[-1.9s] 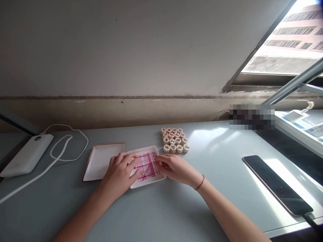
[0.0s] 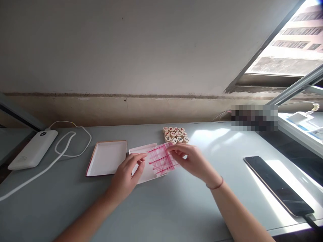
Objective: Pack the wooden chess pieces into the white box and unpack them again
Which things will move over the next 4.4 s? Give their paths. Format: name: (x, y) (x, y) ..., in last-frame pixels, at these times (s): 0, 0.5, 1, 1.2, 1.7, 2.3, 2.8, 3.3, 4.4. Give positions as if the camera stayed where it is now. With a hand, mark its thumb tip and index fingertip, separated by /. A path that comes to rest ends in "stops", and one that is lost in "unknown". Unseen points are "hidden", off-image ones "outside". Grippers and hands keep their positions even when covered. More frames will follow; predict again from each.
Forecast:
white box: (146, 163) (147, 159) (148, 151) (147, 150) (147, 149) (147, 149) (147, 149) (147, 149) (152, 157)
folded red-lined chessboard sheet: (164, 159) (182, 165) (182, 165) (183, 163) (183, 163) (183, 163) (183, 163) (183, 163) (180, 164)
left hand: (142, 163)/(146, 158) (150, 175)/(157, 175) (148, 166)/(156, 164) (148, 169)/(158, 165) (149, 181)/(147, 188) (149, 187)/(146, 192) (150, 187)/(146, 192) (151, 189)/(146, 193) (143, 174)/(148, 174)
right hand: (173, 153)/(166, 154) (190, 164)/(189, 163) (178, 172)/(173, 158) (166, 168)/(166, 165) (161, 182)/(166, 187) (161, 182)/(166, 187) (158, 181)/(161, 183) (157, 181)/(152, 169) (183, 171)/(190, 171)

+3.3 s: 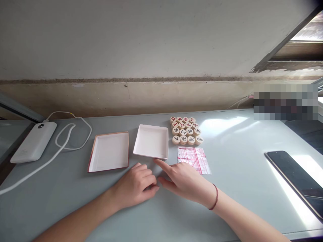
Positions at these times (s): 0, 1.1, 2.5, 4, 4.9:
white box: (151, 142) (158, 151) (161, 168) (162, 173) (166, 180)
folded red-lined chessboard sheet: (193, 160) (190, 159) (163, 180) stops
round wooden chess piece: (173, 120) (173, 120) (170, 121) (148, 156) hidden
left hand: (157, 185)/(152, 189) (148, 170)/(153, 171) (155, 189)/(159, 180) (149, 158)/(151, 149) (146, 163)/(156, 158)
right hand: (163, 177)/(157, 163) (192, 166)/(201, 168) (170, 121)/(170, 119) (166, 161)/(156, 158) (180, 123)/(177, 121)

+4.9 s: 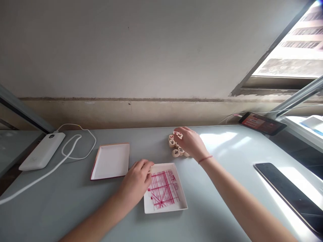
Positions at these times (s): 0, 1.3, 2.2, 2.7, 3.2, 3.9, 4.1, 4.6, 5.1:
round wooden chess piece: (176, 133) (154, 174) (153, 171) stops
round wooden chess piece: (181, 133) (181, 133) (181, 133) (181, 131) (180, 129) (161, 173) (167, 172) (165, 170) (162, 169)
left hand: (145, 172)/(155, 167) (152, 175)/(156, 176) (148, 180)/(158, 164) (155, 175)/(160, 170) (160, 176)/(160, 156) (160, 173)/(165, 172) (163, 175)/(164, 178) (151, 172)/(156, 162) (151, 174)/(157, 168)
right hand: (176, 135)/(173, 134) (162, 163)/(161, 160) (158, 175)/(156, 175) (180, 132)/(180, 131) (178, 132)/(176, 129) (172, 159)/(170, 155) (174, 159)/(172, 154) (167, 174)/(161, 169) (165, 171)/(165, 167)

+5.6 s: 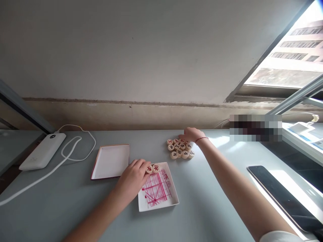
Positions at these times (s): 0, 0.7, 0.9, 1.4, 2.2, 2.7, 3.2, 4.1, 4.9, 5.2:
white box: (157, 187) (155, 185) (155, 185) (155, 185) (155, 183) (155, 184) (156, 177) stops
round wooden chess piece: (149, 169) hidden hidden hidden (147, 163) stops
round wooden chess piece: (185, 134) (167, 162) (171, 159) (169, 161) (161, 164) (162, 164) (161, 159) stops
round wooden chess piece: (170, 142) (170, 142) (170, 142) (170, 142) (170, 142) (170, 142) (170, 142) (153, 165) (146, 172) (145, 172)
left hand: (147, 172)/(152, 166) (163, 172)/(167, 158) (162, 167)/(167, 162) (161, 170)/(160, 165) (142, 169)/(149, 165) (141, 168)/(148, 164) (142, 165)/(147, 158) (144, 174)/(150, 168) (133, 166)/(143, 161) (132, 167)/(142, 157)
right hand: (181, 136)/(185, 138) (162, 167)/(162, 161) (169, 160)/(170, 157) (168, 164)/(164, 159) (164, 167)/(157, 167) (165, 166)/(160, 165) (171, 142)/(170, 140) (153, 169)/(151, 164) (151, 176)/(141, 172) (152, 177)/(144, 170)

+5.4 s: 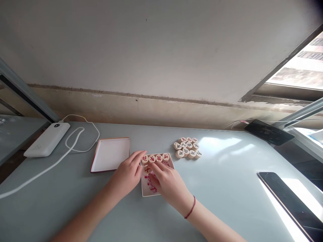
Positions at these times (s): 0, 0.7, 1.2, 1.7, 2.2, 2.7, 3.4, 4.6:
round wooden chess piece: (183, 140) (183, 138) (182, 137) (159, 163) (167, 163) (156, 167) (153, 164) (153, 164)
round wooden chess piece: (189, 140) (189, 140) (189, 140) (189, 140) (189, 140) (189, 140) hidden (178, 157)
left hand: (136, 163)/(147, 153) (138, 164)/(150, 152) (138, 163)/(149, 149) (156, 174)/(160, 159) (153, 169)/(155, 171) (149, 170)/(154, 155) (151, 170)/(154, 156) (162, 168)/(164, 172)
right hand: (155, 173)/(150, 171) (180, 138)/(181, 137) (181, 140)/(180, 139) (156, 168)/(152, 166) (167, 166)/(162, 163) (161, 170)/(158, 171) (186, 140)/(188, 140) (177, 157)/(173, 155)

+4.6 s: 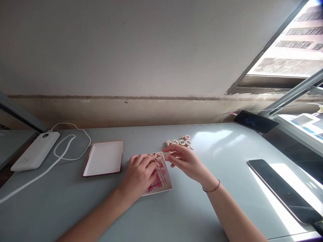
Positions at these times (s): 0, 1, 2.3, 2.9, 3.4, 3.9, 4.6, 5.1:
white box: (154, 174) (151, 175) (150, 168) stops
round wooden chess piece: (167, 155) (153, 165) (151, 160) stops
round wooden chess piece: (187, 138) (187, 138) (170, 152) (173, 153) (171, 154) (164, 158) (159, 160) (158, 159)
left hand: (154, 167)/(156, 171) (145, 169)/(151, 155) (159, 185)/(157, 185) (158, 169)/(159, 168) (160, 164)/(158, 161) (153, 166)/(157, 169) (153, 160)/(157, 151) (153, 162)/(153, 148)
right hand: (166, 155)/(164, 153) (156, 168)/(156, 171) (167, 151)/(168, 153) (171, 154)/(173, 155) (169, 158)/(168, 155) (166, 162)/(163, 162) (163, 162)/(159, 165) (170, 147)/(168, 145)

